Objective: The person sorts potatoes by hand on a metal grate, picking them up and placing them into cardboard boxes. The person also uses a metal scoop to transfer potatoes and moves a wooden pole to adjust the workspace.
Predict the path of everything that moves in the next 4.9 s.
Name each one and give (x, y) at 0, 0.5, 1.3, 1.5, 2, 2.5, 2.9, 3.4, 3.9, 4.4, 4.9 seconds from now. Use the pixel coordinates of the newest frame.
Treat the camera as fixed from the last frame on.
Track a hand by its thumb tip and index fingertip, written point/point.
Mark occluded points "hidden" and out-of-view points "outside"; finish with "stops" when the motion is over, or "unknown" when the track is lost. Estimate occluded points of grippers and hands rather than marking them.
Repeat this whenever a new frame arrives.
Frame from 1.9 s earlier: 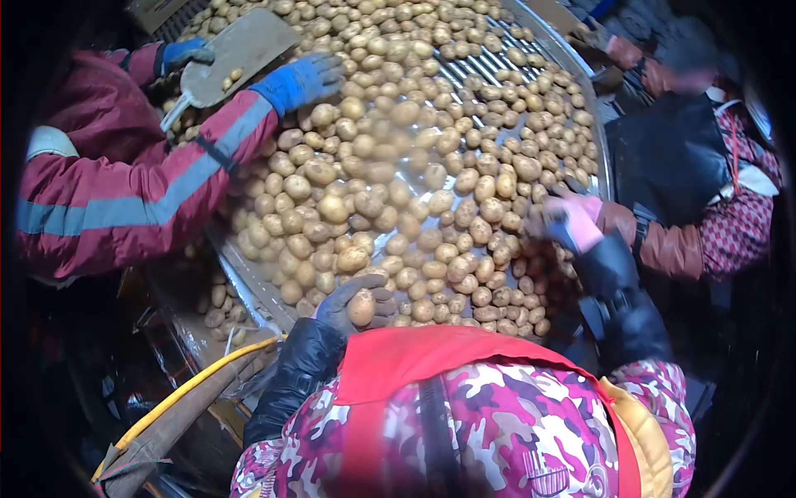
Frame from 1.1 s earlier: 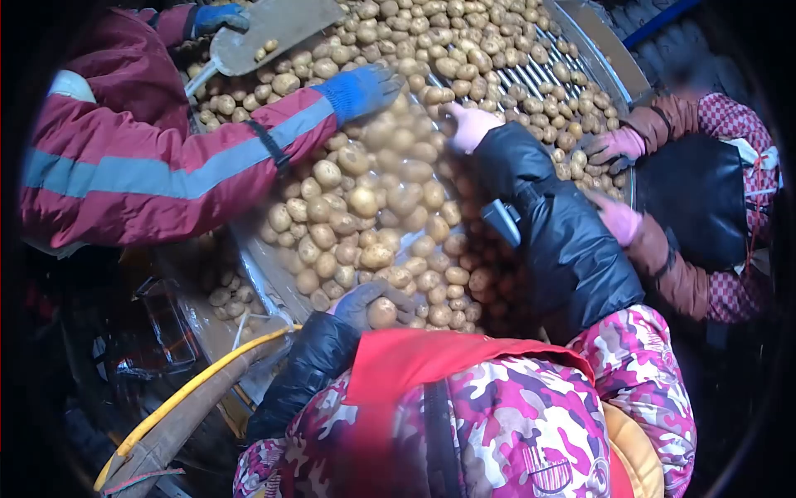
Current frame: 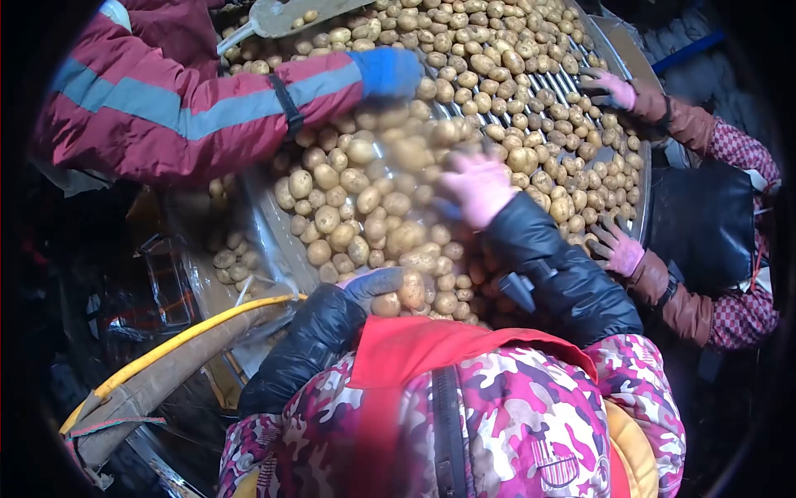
handful of large potatoes: (399, 298) (400, 287) (352, 313) (331, 338) (251, 368) (230, 305) hidden hidden hidden hidden hidden
left hand: (401, 272)/(422, 270) (405, 278)/(432, 275) (362, 294)/(384, 283) (320, 319)/(340, 307) (222, 369)/(234, 356) (194, 311)/(206, 298) (252, 323)/(270, 316) (388, 327)/(383, 304) (396, 296)/(392, 259) (391, 301)/(399, 272) (374, 283)/(378, 259)
right hand: (439, 203)/(444, 181) (421, 178)/(411, 155) (441, 234)/(445, 197) (457, 235)/(459, 198) (462, 237)/(468, 202) (462, 239)/(471, 209) (441, 262)/(442, 227) (452, 225)/(448, 193) (535, 233)/(548, 200) (472, 313)/(465, 287) (521, 196)/(524, 174)

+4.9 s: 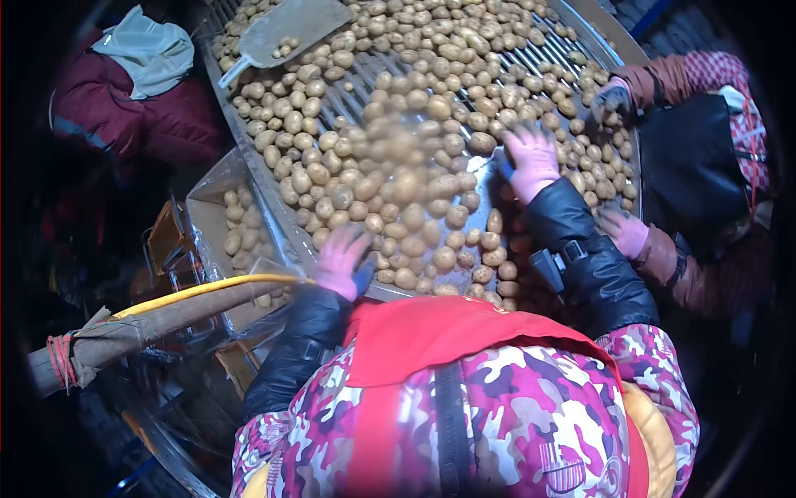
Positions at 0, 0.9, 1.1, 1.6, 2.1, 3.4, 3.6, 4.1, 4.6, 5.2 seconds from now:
handful of small potatoes: hidden hidden hidden hidden hidden hidden (373, 264) (375, 285) (354, 291) (351, 284)
left hand: (372, 259)/(372, 234) (376, 253)/(374, 225) (368, 250)/(378, 227) (346, 266)/(358, 255) (341, 243)/(348, 237) (335, 239)/(351, 234) (344, 239)/(372, 229) (361, 269)/(388, 252) (349, 271)/(371, 255) (333, 252)/(355, 251)
right hand: (497, 159)/(497, 139) (447, 196)/(456, 175) (379, 245)/(368, 210) (343, 212)/(335, 191) (413, 112)/(418, 92) (371, 119)/(364, 111) (355, 210)/(345, 195) (404, 224)/(397, 210) (375, 174)/(364, 167) (364, 220)/(359, 214)

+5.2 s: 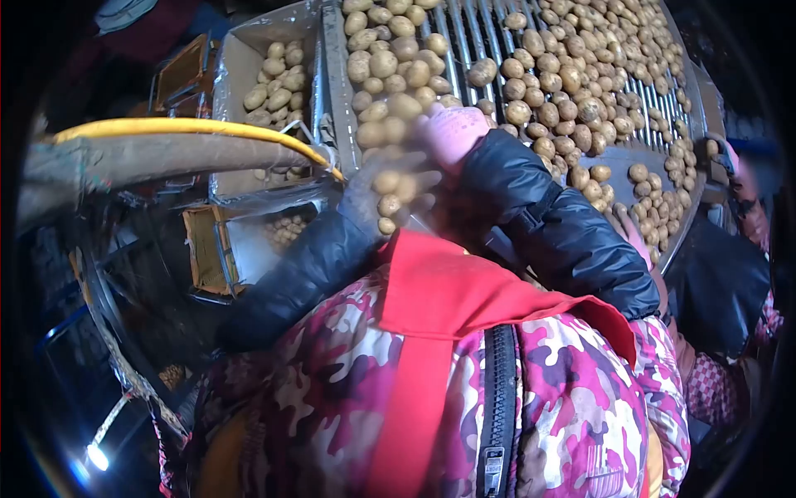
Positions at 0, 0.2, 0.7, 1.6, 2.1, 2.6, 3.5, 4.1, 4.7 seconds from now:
handful of small potatoes: (391, 199) (388, 201) (387, 229) (295, 259) (257, 259) (262, 244) hidden hidden hidden
left hand: (389, 153)/(413, 165) (391, 183)/(401, 196) (385, 205)/(411, 196) (289, 240)/(304, 229) (233, 242)/(251, 233) (246, 232)/(257, 226) (313, 225)/(327, 196) (411, 181)/(409, 150) (456, 68)/(412, 41)
right hand: (434, 137)/(429, 128) (423, 137)/(424, 134) (430, 183)/(426, 151) (466, 229)/(444, 182) (514, 185)/(506, 158) (518, 199)/(517, 167) (484, 224)/(476, 194) (549, 182)/(548, 146) (536, 297)/(563, 270)

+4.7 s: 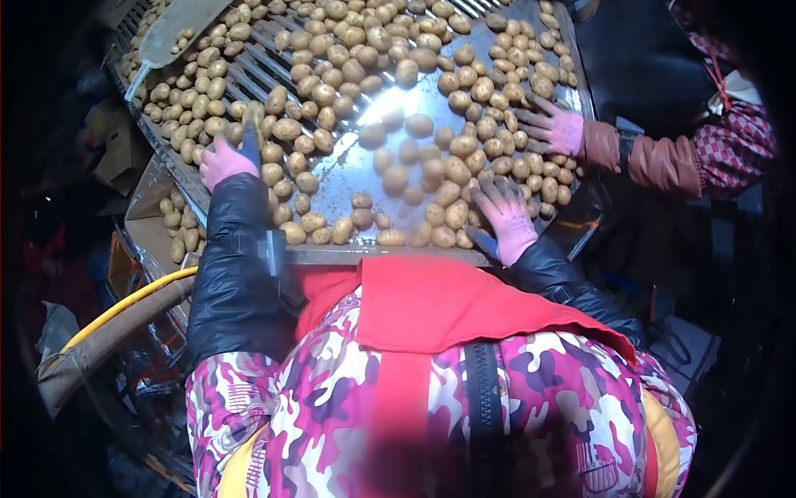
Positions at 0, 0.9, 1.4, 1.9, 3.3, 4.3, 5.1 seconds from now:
left hand: (257, 124)/(222, 132) (403, 237)/(410, 224) (372, 231)/(372, 223) (331, 218)/(343, 218) (374, 176)/(405, 173) (363, 181)/(398, 182) (372, 197)/(359, 164)
right hand: (474, 227)/(475, 186) (460, 173)/(453, 155) (440, 165)/(434, 147) (422, 208)/(421, 199) (489, 167)/(491, 134) (457, 208)/(452, 207) (425, 175)/(424, 153)

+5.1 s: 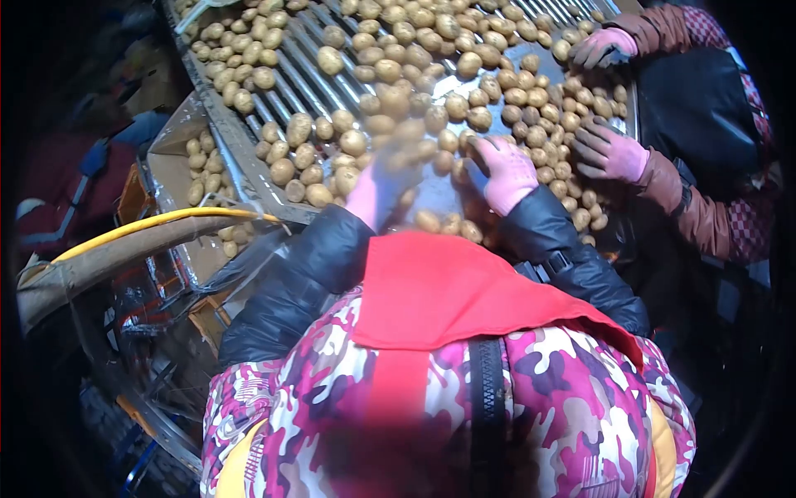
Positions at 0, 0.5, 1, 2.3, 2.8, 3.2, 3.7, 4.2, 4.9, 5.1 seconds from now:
left hand: (414, 174)/(406, 140) (279, 225)/(270, 208) (273, 281)/(267, 273) (273, 35)/(249, 31) (299, 54)/(270, 45) (321, 58)/(306, 43) (281, 69)/(251, 70) (408, 46)/(373, 18) (458, 101)/(463, 71) (329, 77)/(322, 49)
right hand: (470, 165)/(472, 143) (370, 210)/(343, 183) (427, 125)/(416, 101) (486, 110)/(491, 94) (483, 114)/(481, 100) (483, 118)/(483, 102) stops

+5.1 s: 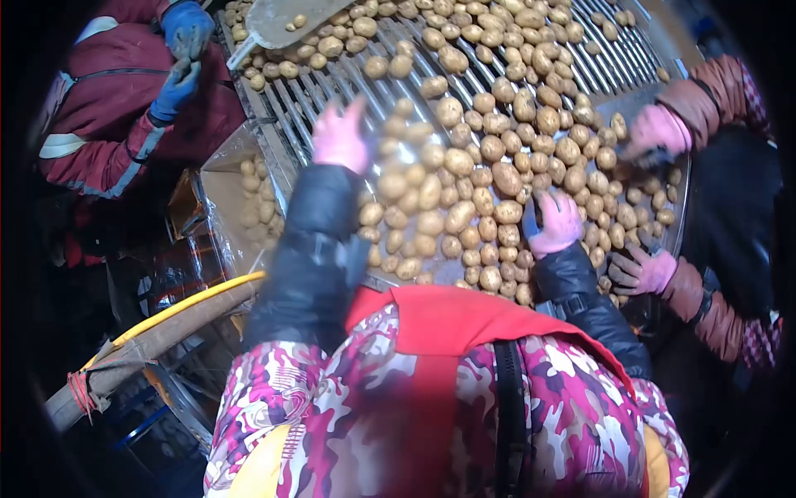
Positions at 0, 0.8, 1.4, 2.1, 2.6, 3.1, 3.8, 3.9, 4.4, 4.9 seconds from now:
handful of large potatoes: hidden (343, 161) (371, 279) hidden hidden hidden hidden hidden hidden hidden
small potato: hidden hidden hidden hidden hidden hidden hidden hidden (342, 267) (284, 294)
left hand: (385, 140)/(378, 107) (355, 162)/(351, 169) (332, 251)/(380, 239) (270, 291)/(272, 281) (341, 181)/(337, 158) (346, 169)/(327, 148) (361, 230)/(365, 202) (361, 234)/(368, 211) (328, 240)/(354, 242) (268, 285)/(280, 272)
right hand: (533, 210)/(536, 189) (532, 205)/(540, 193) (452, 206)/(443, 195) (390, 233)/(369, 200) (548, 148)/(551, 120) (423, 226)/(410, 193) (473, 252)/(474, 217) (461, 263)/(457, 228) (459, 256)/(453, 223) (463, 250)/(455, 219)

